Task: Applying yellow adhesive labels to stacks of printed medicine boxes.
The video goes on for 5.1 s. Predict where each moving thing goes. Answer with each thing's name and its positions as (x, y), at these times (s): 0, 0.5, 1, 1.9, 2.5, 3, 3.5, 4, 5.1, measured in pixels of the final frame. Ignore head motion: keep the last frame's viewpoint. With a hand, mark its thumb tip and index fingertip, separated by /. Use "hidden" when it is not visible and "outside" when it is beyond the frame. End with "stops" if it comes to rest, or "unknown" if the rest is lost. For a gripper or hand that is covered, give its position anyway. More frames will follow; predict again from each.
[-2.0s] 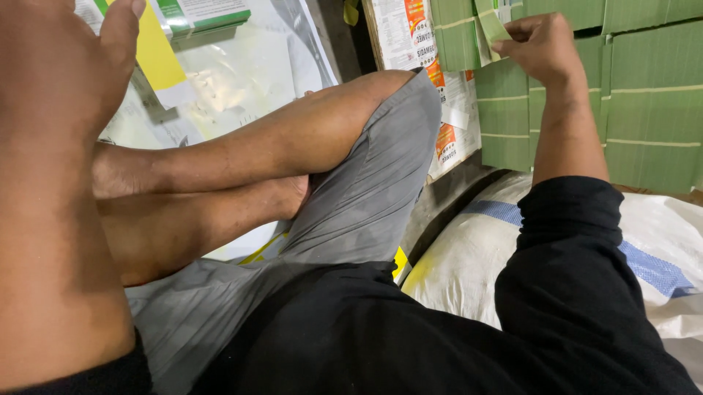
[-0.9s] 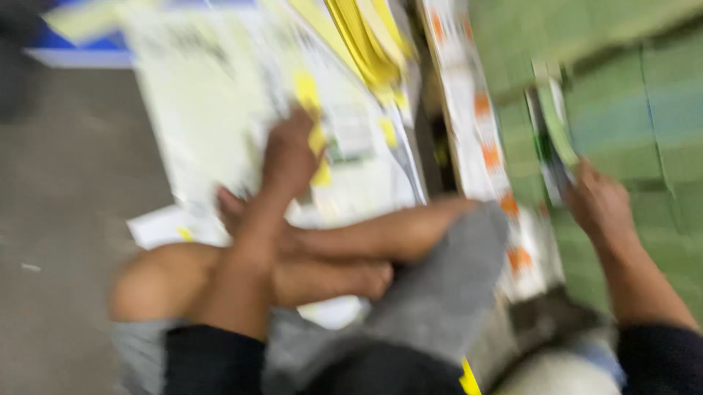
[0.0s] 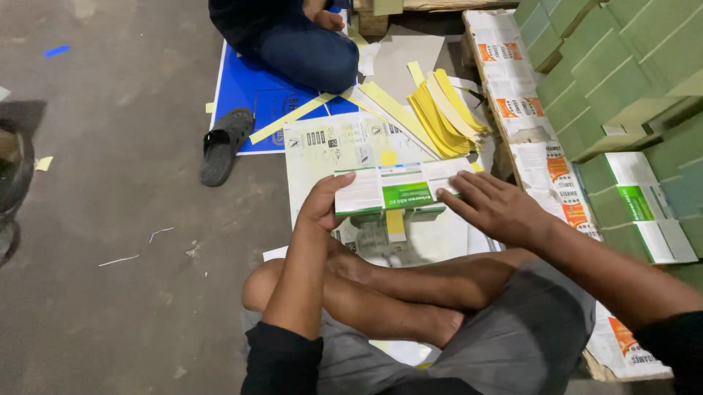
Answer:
bundle of green and white printed sheets: (404, 188) (390, 192) (391, 188) (389, 187) (389, 202) (391, 202) (388, 202) (387, 204) (385, 207)
yellow and white adhesive strip: (394, 223) (394, 223) (394, 223) (394, 223) (394, 223) (394, 223) (394, 223) (394, 223) (381, 166)
left hand: (352, 173)/(366, 172) (343, 181)/(346, 170) (352, 199)/(347, 188) (347, 199)/(340, 185) (347, 208)/(341, 211) (350, 206)/(345, 213) (347, 207)/(342, 216) (348, 210)/(342, 220) (374, 229)/(373, 210)
right hand: (468, 211)/(443, 188) (439, 176)/(428, 173) (432, 190)/(431, 176) (434, 189)/(431, 179) (434, 197)/(433, 200) (433, 195)/(433, 197) (430, 196)/(433, 196) (427, 199)/(431, 202) (385, 175)/(390, 169)

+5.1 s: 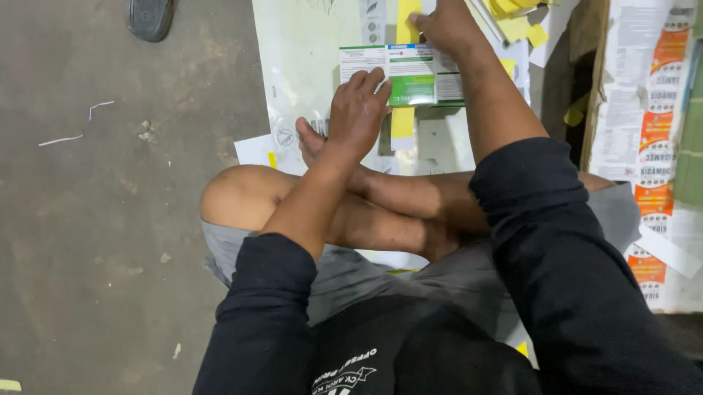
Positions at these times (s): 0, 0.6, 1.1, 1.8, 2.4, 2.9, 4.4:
yellow and white adhesive strip: (408, 24) (408, 23) (402, 42) (392, 72) (391, 92) (390, 93) (400, 78)
left hand: (386, 111)/(388, 83) (386, 108)/(386, 80) (389, 107)/(387, 81) (394, 107)/(386, 90) (391, 106)/(395, 83) (374, 97)/(389, 91) (374, 95)/(397, 47)
right hand: (418, 13)/(428, 2) (412, 18)/(421, 20) unknown

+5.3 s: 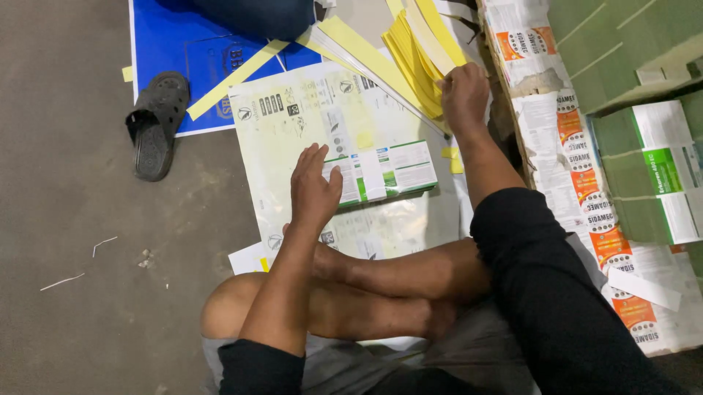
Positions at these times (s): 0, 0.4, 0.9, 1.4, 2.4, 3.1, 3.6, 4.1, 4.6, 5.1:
yellow and white adhesive strip: (433, 46) (423, 80) (450, 85) (351, 140) (384, 146) (397, 154) (367, 178) (358, 174) (357, 168) (351, 161)
yellow and white adhesive strip: hidden (423, 70) (400, 125) (410, 137) stops
small yellow backing paper piece: hidden hidden hidden hidden hidden hidden hidden hidden (365, 191) (403, 167)
left hand: (335, 170)/(325, 149) (349, 177)/(342, 158) (354, 186)/(347, 166) (362, 168)/(363, 175) (365, 176)/(360, 178) (363, 187)/(361, 186) (364, 185)/(366, 181) (358, 192)/(356, 190) (355, 197)/(355, 195) (353, 189)/(357, 196)
right hand: (441, 82)/(447, 84) (436, 85)/(446, 73) (436, 121)/(450, 122) (376, 183)/(368, 159) (371, 180)/(373, 155) (372, 186)/(375, 158) (371, 182)/(379, 165) (366, 191)/(374, 178) (374, 188)/(372, 181) (363, 197)/(363, 192)

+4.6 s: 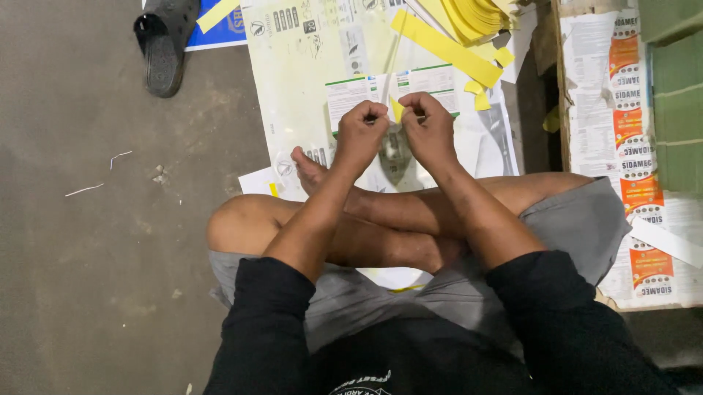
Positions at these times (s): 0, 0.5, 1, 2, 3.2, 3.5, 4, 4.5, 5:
yellow and white adhesive strip: (390, 68) (385, 57) (374, 78) (388, 80) (470, 81) stops
small yellow backing paper piece: (397, 110) (443, 83) (488, 57) (574, 61) stops
left hand: (385, 118)/(385, 116) (382, 109)/(386, 118) (386, 115)/(387, 125) (392, 130)/(387, 144) (396, 74)/(371, 107) (421, 66)/(401, 84) (413, 62)/(405, 72) (412, 62)/(403, 70) (413, 60)/(406, 65)
right hand: (406, 109)/(406, 101) (393, 117)/(394, 111) (494, 65)/(493, 65) (409, 117)/(395, 100) outside outside outside outside outside

